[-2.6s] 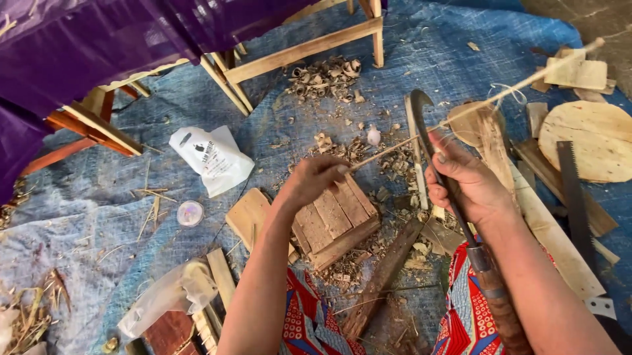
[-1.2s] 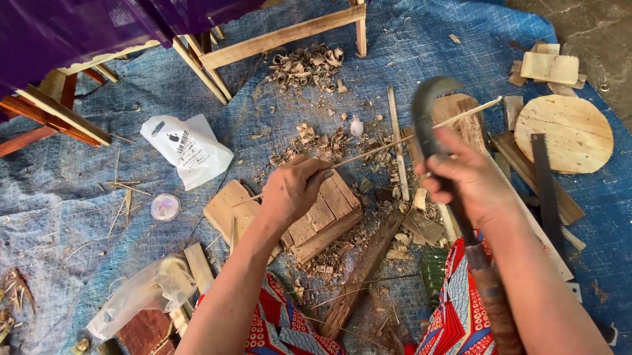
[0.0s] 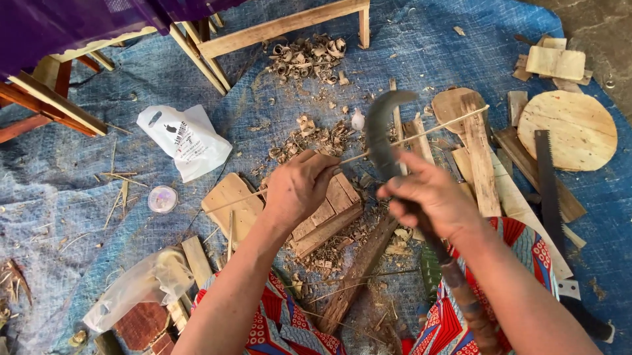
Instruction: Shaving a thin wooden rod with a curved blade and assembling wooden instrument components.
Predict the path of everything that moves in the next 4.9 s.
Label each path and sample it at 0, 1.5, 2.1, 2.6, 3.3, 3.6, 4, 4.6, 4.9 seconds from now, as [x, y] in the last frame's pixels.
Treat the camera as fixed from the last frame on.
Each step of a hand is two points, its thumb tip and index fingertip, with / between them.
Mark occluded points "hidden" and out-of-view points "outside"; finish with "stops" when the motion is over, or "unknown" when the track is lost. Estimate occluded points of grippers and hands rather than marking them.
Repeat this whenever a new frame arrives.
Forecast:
thin wooden rod: [348, 161] [337, 166] [356, 172] [349, 171] [353, 170] [352, 172] [347, 175] [349, 182] [341, 180]
curved sickle blade with wooden handle: [438, 248] [428, 257] [420, 264] [428, 260] [452, 251] [462, 244] [445, 255] [460, 249] [427, 272]
left hand: [333, 167]/[336, 165] [327, 171]/[329, 170] [334, 179]/[341, 177] [324, 178]/[332, 178] [327, 177]/[334, 176] [325, 180]/[331, 179] [325, 177]/[333, 177] [329, 186]/[334, 184] [320, 183]/[326, 182]
right hand: [395, 179]/[388, 151] [377, 189]/[374, 176] [369, 202]/[368, 167] [381, 194]/[376, 169] [407, 178]/[406, 151] [421, 169]/[420, 148] [405, 186]/[402, 166] [421, 174]/[422, 159] [383, 197]/[377, 179]

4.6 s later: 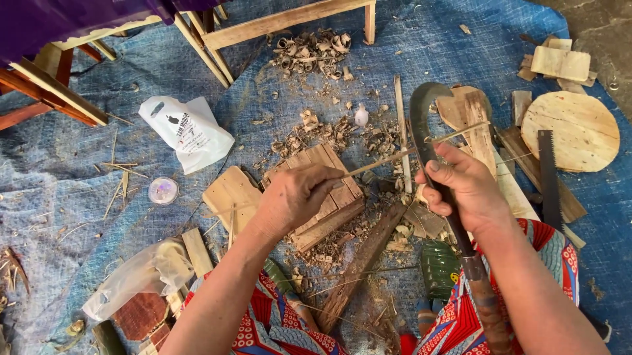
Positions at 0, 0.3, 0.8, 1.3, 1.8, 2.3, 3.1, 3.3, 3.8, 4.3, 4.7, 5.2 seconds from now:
thin wooden rod: [353, 173] [344, 171] [327, 167] [342, 175] [318, 164] [370, 176] [373, 178] [372, 177] [318, 181] [343, 177] [339, 179] [299, 183]
curved sickle blade with wooden handle: [463, 241] [429, 263] [456, 259] [443, 264] [503, 241] [441, 264] [468, 259] [470, 257] [525, 248] [457, 271] [471, 266] [539, 244]
left hand: [331, 177]/[336, 175] [323, 174]/[329, 173] [326, 172]/[331, 167] [332, 175]/[337, 175] [317, 167]/[319, 163] [366, 181]/[365, 182] [377, 179]/[378, 180] [377, 177]/[378, 179] [330, 175]/[331, 171] [346, 177]/[350, 174] [343, 178]/[346, 174] [320, 179]/[324, 172]
right hand: [425, 165]/[426, 150] [386, 189]/[380, 169] [414, 184]/[413, 164] [397, 193]/[392, 178] [480, 157]/[464, 140] [397, 198]/[388, 170] [423, 190]/[418, 162] [424, 185]/[421, 158] [504, 167]/[496, 147] [409, 201]/[416, 156] [434, 189]/[440, 149] [522, 158]/[518, 121]

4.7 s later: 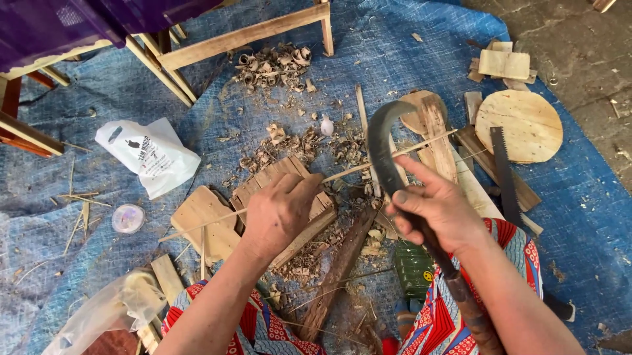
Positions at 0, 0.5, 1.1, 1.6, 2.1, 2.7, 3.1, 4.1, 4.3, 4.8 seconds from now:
thin wooden rod: [309, 185] [270, 192] [270, 188] [285, 190] [283, 190] [276, 193] [293, 196] [321, 194] [309, 194] [313, 194]
curved sickle blade with wooden handle: [440, 258] [498, 232] [427, 250] [435, 249] [443, 248] [449, 243] [461, 241] [416, 265] [448, 248] [423, 264]
left hand: [313, 184]/[316, 180] [291, 187]/[294, 179] [292, 184]/[296, 181] [294, 187]/[300, 182] [290, 189]/[298, 183] [289, 192]/[292, 187] [292, 195]/[296, 193] [316, 202]/[323, 190] [306, 200]/[313, 193] [309, 194]/[319, 190]
right hand: [400, 188]/[403, 150] [474, 153]/[469, 121] [380, 192]/[422, 129] [391, 189]/[441, 127] [402, 181]/[431, 130] [412, 172]/[422, 141] [433, 165]/[430, 145] [366, 209]/[358, 170] [408, 180]/[399, 150] [375, 202]/[370, 168]

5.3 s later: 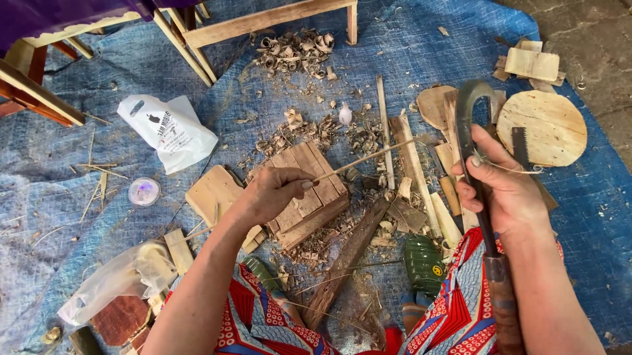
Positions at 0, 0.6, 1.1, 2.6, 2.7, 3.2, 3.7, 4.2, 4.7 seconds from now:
thin wooden rod: [306, 184] [430, 147] [436, 128] [425, 45] [426, 61] [445, 103] [446, 93] [428, 97] [397, 124]
curved sickle blade with wooden handle: [490, 242] [468, 251] [421, 266] [360, 251] stops
left hand: [307, 182]/[316, 181] [328, 191]/[331, 189] [326, 180]/[330, 176] [323, 149]/[320, 139] [329, 153]/[324, 141] [348, 163]/[349, 153] [350, 161]/[354, 162] [360, 166]/[353, 133] [359, 168]/[357, 158]
right hand: [465, 160]/[470, 126] [441, 173]/[438, 150] [376, 202]/[362, 170] [343, 181]/[342, 164] [354, 153]/[351, 139] [384, 134]/[375, 135] [387, 134]/[381, 136] [379, 158]/[372, 154] [385, 148]/[381, 146]

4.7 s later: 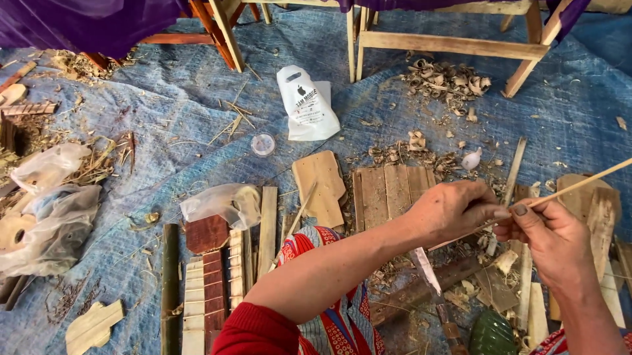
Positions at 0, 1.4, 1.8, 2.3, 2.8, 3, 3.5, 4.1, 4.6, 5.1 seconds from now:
thin wooden rod: [553, 195] [546, 187] [545, 178] [546, 195] [548, 201] [548, 197] [547, 199] [549, 204] [559, 214] [566, 218]
left hand: [495, 219]/[492, 208] [487, 231]/[479, 234] [481, 239]/[474, 239] [477, 222]/[481, 212] [479, 233]/[472, 236] [480, 235]/[471, 237] [483, 239]/[476, 240] [484, 243]/[483, 236] [487, 227]/[487, 223] [475, 234]/[486, 217]
right hand: [519, 212]/[513, 208] [501, 220]/[497, 218] [494, 224]/[489, 224] [508, 220]/[504, 219] [520, 216]/[514, 217] [518, 216]/[512, 216] [519, 218]/[515, 222] [520, 221]/[515, 221] [520, 221]/[512, 217] [514, 223]/[505, 217]

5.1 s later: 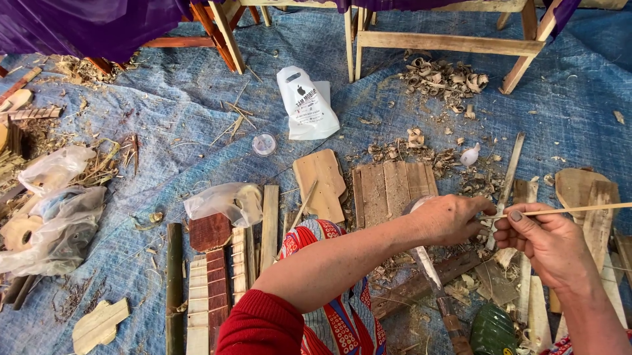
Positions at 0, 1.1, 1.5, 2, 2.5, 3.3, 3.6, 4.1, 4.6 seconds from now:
thin wooden rod: [568, 210] [568, 212] [568, 214] [572, 214] [572, 216] [574, 213] [571, 212] outside outside
left hand: [477, 228]/[488, 211] [485, 236]/[480, 227] [479, 238]/[489, 223] [487, 230]/[490, 228] [499, 228]/[487, 227] [476, 213]/[478, 215] [474, 227]/[466, 226] [482, 234]/[468, 234] [483, 235]/[490, 227]
right hand: [516, 217]/[507, 211] [517, 224]/[506, 219] [518, 224]/[509, 220] [524, 222]/[514, 221] [525, 222]/[515, 222] [549, 215]/[540, 212] [550, 215]/[542, 210] [554, 222]/[551, 218] [568, 232]/[564, 225]

